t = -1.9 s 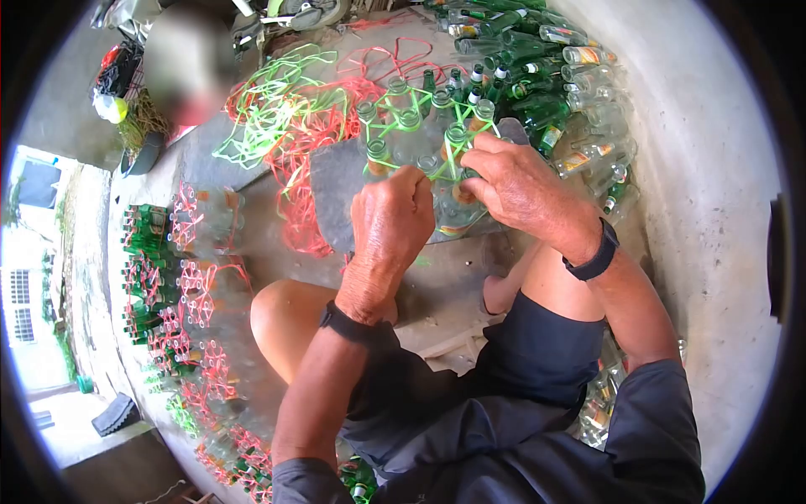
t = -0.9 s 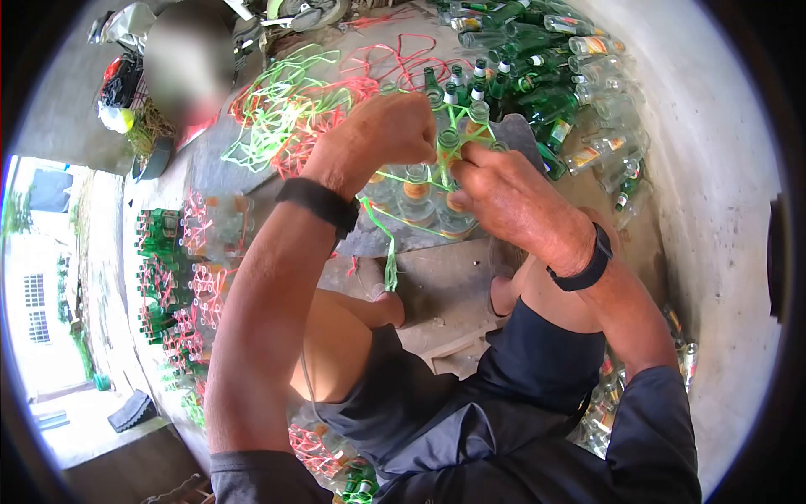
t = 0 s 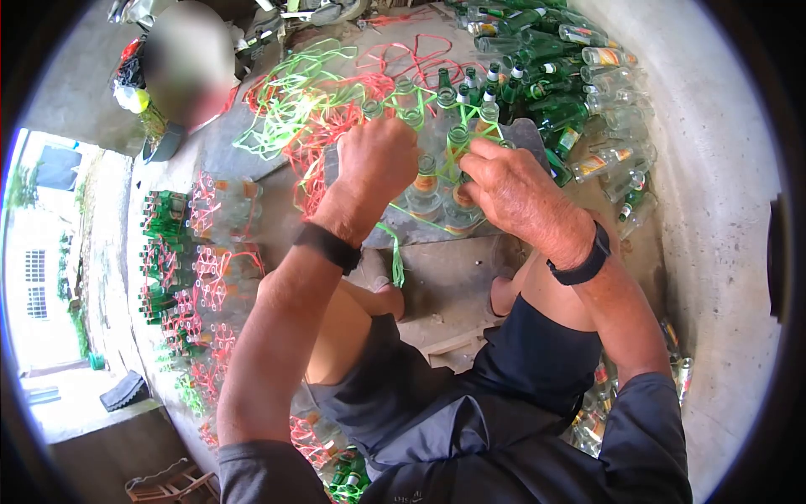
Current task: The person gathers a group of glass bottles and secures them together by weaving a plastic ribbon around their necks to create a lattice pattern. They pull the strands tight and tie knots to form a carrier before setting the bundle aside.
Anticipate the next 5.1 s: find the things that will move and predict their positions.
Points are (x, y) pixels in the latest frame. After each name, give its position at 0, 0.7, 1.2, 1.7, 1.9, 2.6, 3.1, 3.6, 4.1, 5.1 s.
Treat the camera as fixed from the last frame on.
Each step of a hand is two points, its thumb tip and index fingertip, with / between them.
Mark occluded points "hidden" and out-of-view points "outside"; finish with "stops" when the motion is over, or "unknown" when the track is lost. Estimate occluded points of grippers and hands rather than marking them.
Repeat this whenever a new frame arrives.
bundle of clear glass bottles: (438, 157) (432, 153) (427, 154) (416, 156) (422, 158) (432, 159) (426, 155) (431, 152) stops
green plastic ribbon: (443, 151) (429, 151) (414, 164) (409, 159) (409, 159) (409, 156) (408, 150) (419, 142) stops
left hand: (411, 154)/(406, 151) (395, 176)/(391, 175) (399, 182)/(400, 178) (409, 172)/(412, 173) (410, 171)/(413, 173) (409, 165)/(415, 177) (405, 159)/(417, 171) (408, 160)/(419, 168) (409, 162)/(425, 166) (411, 165)/(428, 175)
right hand: (474, 185)/(477, 179) (472, 190)/(471, 173) (468, 190)/(474, 175) (445, 158)/(438, 148) (422, 142)/(410, 143) (426, 150)/(413, 159) (431, 140)/(422, 140) (429, 117)/(439, 103) (421, 97)/(419, 94) (407, 103)/(415, 100)

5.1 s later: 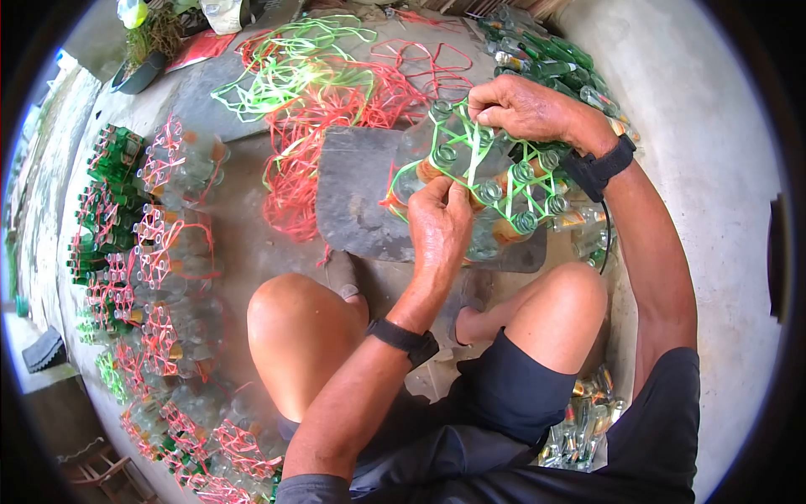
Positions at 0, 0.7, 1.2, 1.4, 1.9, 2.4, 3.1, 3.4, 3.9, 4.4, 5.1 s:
bundle of clear glass bottles: (477, 181) (477, 183) (476, 185) (477, 184) (478, 180) (469, 185) (481, 194) stops
green plastic ribbon: (476, 161) (473, 164) (470, 166) (472, 168) (472, 167) (470, 179) (483, 197) (483, 205) stops
left hand: (458, 187)/(469, 202) (456, 188)/(467, 202) (449, 189)/(456, 193) (448, 191)/(455, 196) (443, 185)/(442, 190) (450, 210)/(450, 214) (465, 231)/(467, 234) (461, 239)/(458, 243) (457, 279)/(454, 283) (453, 239)/(452, 227) (460, 224)/(481, 208)
right hand: (480, 121)/(486, 121) (481, 123)/(477, 117) (486, 128)/(478, 124) (499, 131)/(498, 120) (486, 210)/(500, 191) (500, 219)/(503, 201) (526, 229)/(519, 206) (474, 247)/(482, 257) (463, 240)/(454, 258) (467, 244)/(459, 259) (479, 243)/(473, 249)

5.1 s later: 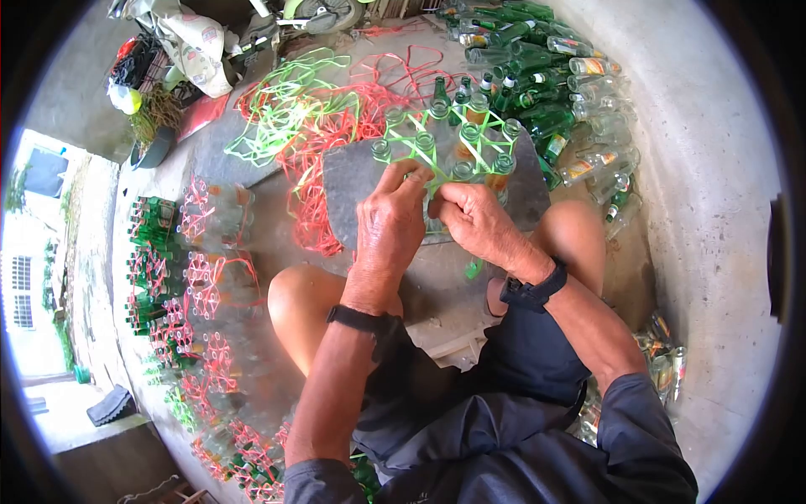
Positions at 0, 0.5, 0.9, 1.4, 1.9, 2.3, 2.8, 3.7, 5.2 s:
green plastic ribbon: (437, 169) (436, 166) (433, 156) (442, 158) (423, 143) (428, 150) (431, 149) (431, 151) (418, 136)
left hand: (418, 192)/(428, 173) (419, 190)/(429, 171) (429, 183)/(425, 176) (433, 178)/(430, 173) (428, 176)/(422, 169) (430, 175)/(425, 171) stops
right hand: (443, 204)/(442, 211) (442, 194)/(448, 202) (436, 172)/(442, 190) (456, 156)/(465, 168) (451, 151)/(453, 153) (447, 143)/(451, 144) (451, 147)/(457, 150) (445, 160)/(441, 158) (450, 161)/(447, 157)

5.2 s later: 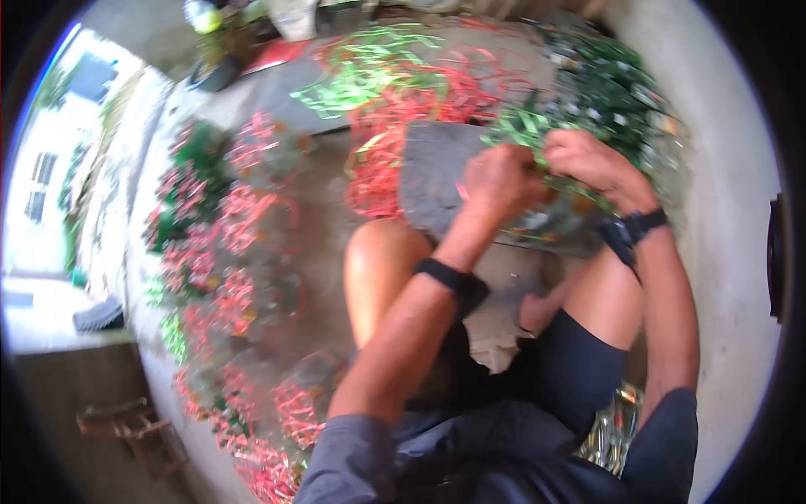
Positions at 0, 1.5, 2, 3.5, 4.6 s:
green plastic ribbon: (531, 136) (539, 157) stops

